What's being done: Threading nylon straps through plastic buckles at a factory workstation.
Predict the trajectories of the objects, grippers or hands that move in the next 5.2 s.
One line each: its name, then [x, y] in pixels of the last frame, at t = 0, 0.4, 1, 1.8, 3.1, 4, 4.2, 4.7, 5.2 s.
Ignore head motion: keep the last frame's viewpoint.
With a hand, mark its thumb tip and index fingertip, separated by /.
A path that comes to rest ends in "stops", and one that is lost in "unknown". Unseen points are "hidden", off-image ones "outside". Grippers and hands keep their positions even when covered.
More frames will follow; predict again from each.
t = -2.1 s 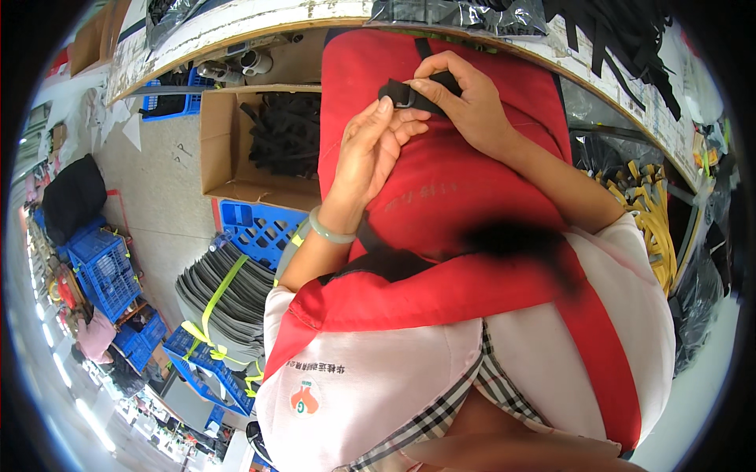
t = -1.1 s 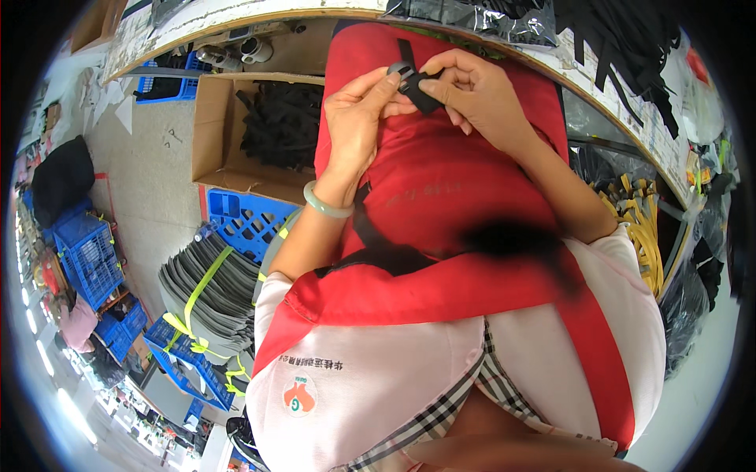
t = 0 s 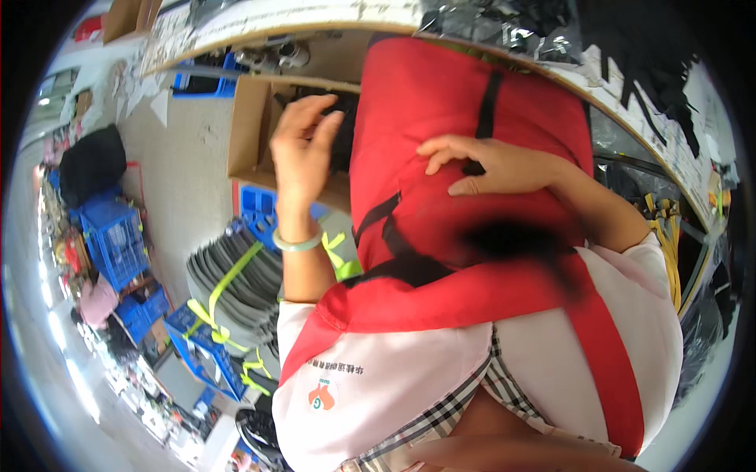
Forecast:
black nylon strap: [488, 106] [488, 106] [482, 91] [498, 69] [493, 109] [486, 119] stops
handful of black plastic buckles: hidden hidden outside outside [452, 114] [448, 112] [446, 114] [451, 113] [454, 120]
black plastic buckle: hidden hidden hidden [483, 11] [488, 81] [474, 86] [473, 92] [478, 98] [481, 105]
left hand: [334, 119]/[328, 101] outside outside outside [464, 82]/[478, 82] [471, 100]/[471, 95] [471, 105]/[472, 98] [472, 112]/[474, 102] [472, 116]/[474, 105]
right hand: [454, 187]/[427, 154] [493, 161]/[474, 151] [501, 113]/[488, 103] [500, 15]/[493, 30] [500, 85]/[496, 103] [486, 95]/[480, 104] [490, 91]/[482, 83] [487, 89]/[482, 82] [494, 111]/[483, 98]

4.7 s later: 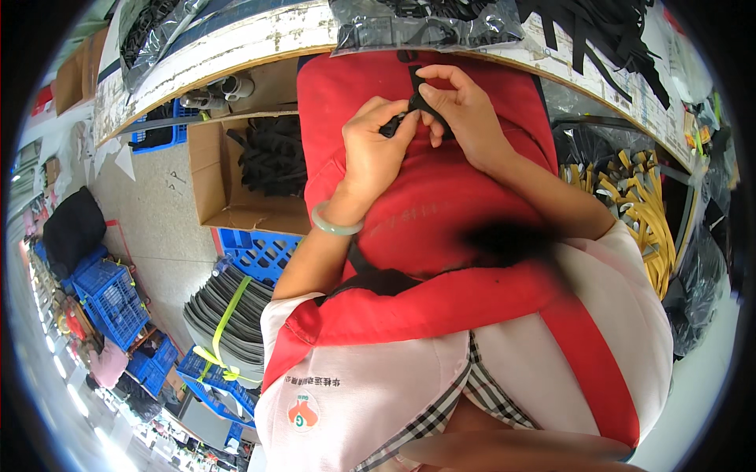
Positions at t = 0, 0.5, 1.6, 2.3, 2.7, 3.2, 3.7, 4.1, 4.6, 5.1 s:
black nylon strap: [432, 111] [435, 118] [417, 117] [319, 144] hidden hidden hidden hidden hidden hidden
handful of black plastic buckles: [391, 125] [395, 132] [383, 143] [228, 229] [343, 153] [350, 151] [381, 182] [400, 139] [393, 122] [387, 120]
black plastic buckle: hidden hidden hidden hidden [371, 121] [371, 116] [411, 150] [428, 102] [420, 92] [411, 88]
black nylon strap: [549, 32] [549, 32] [549, 32] [549, 32] [549, 32] [549, 32] [543, 43] [517, 162] [487, 145] [472, 149]
left hand: [413, 118]/[413, 108] [413, 123]/[413, 110] [408, 117]/[406, 104] [224, 197]/[223, 190] [351, 115]/[354, 108] [368, 113]/[375, 115] [414, 161]/[414, 158] [427, 119]/[427, 121] [422, 109]/[421, 98] [414, 105]/[410, 94]
right hand: [423, 91]/[418, 83] [435, 112]/[423, 99] [427, 105]/[431, 119] [389, 136]/[392, 142] [375, 128]/[381, 139] [499, 47]/[493, 50] [550, 83]/[546, 64] [493, 102]/[486, 108] [444, 91]/[448, 108] [437, 82]/[430, 94]

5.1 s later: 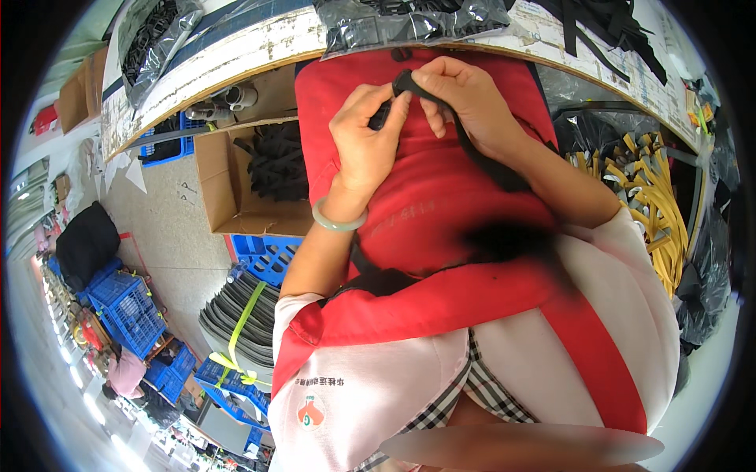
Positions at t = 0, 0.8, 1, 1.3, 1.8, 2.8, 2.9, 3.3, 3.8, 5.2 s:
handful of black plastic buckles: [380, 117] [379, 138] [380, 142] [383, 145] [363, 167] [202, 255] [229, 225] [376, 116] [379, 124] [386, 129]
black plastic buckle: [400, 53] [400, 53] [400, 53] [400, 53] [400, 53] [400, 56] [401, 59] [409, 94] stops
black plastic buckle: [400, 84] [399, 85] [396, 91] [400, 93] [390, 122] hidden hidden hidden hidden hidden
black nylon strap: [465, 139] [454, 138] [456, 137] [453, 138] [441, 146] [240, 195] hidden hidden hidden hidden
left hand: [405, 100]/[400, 90] [392, 93]/[400, 91] [393, 98]/[395, 92] [398, 104]/[396, 93] [384, 133]/[385, 122] [189, 223]/[183, 213] [222, 191]/[217, 180] [399, 117]/[397, 107] [404, 94]/[409, 103] [401, 94]/[406, 100]
right hand: [424, 75]/[419, 88] [421, 98]/[412, 88] [423, 99]/[420, 89] [414, 98]/[412, 83] [402, 110]/[410, 125] [400, 61]/[404, 48] [401, 60]/[407, 53] [418, 103]/[412, 89] [510, 26]/[505, 16] [529, 22]/[538, 26]

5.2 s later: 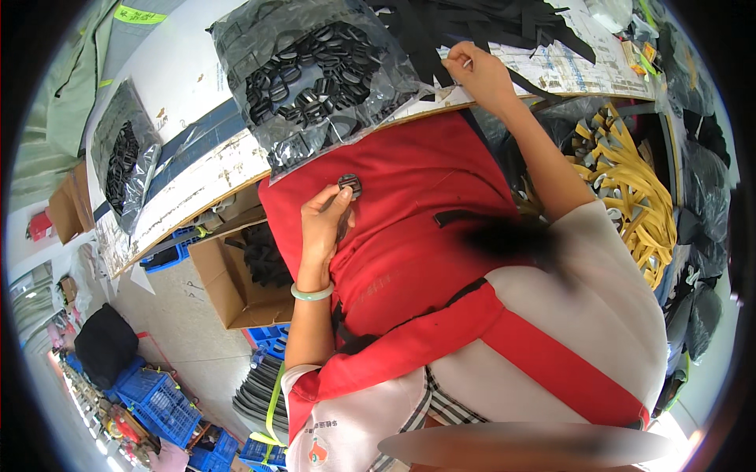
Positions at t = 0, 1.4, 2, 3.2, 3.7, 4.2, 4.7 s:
handful of black plastic buckles: [344, 224] [323, 218] [324, 224] [326, 291] [330, 259] [349, 260] [343, 253]
black plastic buckle: [350, 185] [323, 186] [321, 186] hidden hidden hidden hidden
black nylon strap: [463, 50] [386, 207] [345, 187] hidden hidden hidden hidden
black plastic buckle: hidden hidden hidden [307, 263] [339, 233] [354, 226] [340, 217]
left hand: [347, 190]/[353, 191] [335, 195]/[327, 183] [318, 187]/[322, 180] [337, 261]/[310, 221] [342, 232]/[337, 209] [365, 234]/[364, 216] [351, 220]/[355, 213]
right hand: [443, 67]/[453, 65] [335, 174]/[341, 192] [340, 199]/[345, 195] [312, 261]/[309, 259] [330, 222]/[339, 230] [354, 216]/[359, 221] [462, 125]/[464, 118]

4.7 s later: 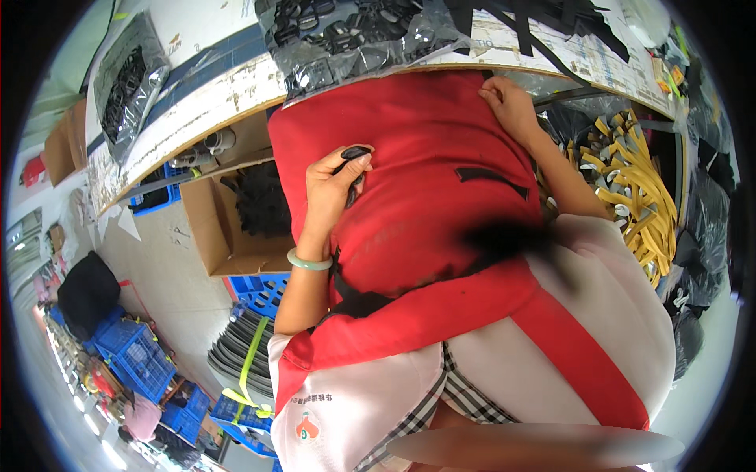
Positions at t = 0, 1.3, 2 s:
handful of black plastic buckles: [351, 191] [368, 185] [375, 172]
black plastic buckle: [354, 152] [378, 137] [378, 118]
black nylon strap: [523, 35] [523, 35] [404, 97]
left hand: [365, 157]/[371, 152] [384, 147]/[395, 147] [384, 129]/[395, 132]
right hand: [489, 91]/[492, 85] [517, 49]/[504, 37] [437, 89]/[425, 81]

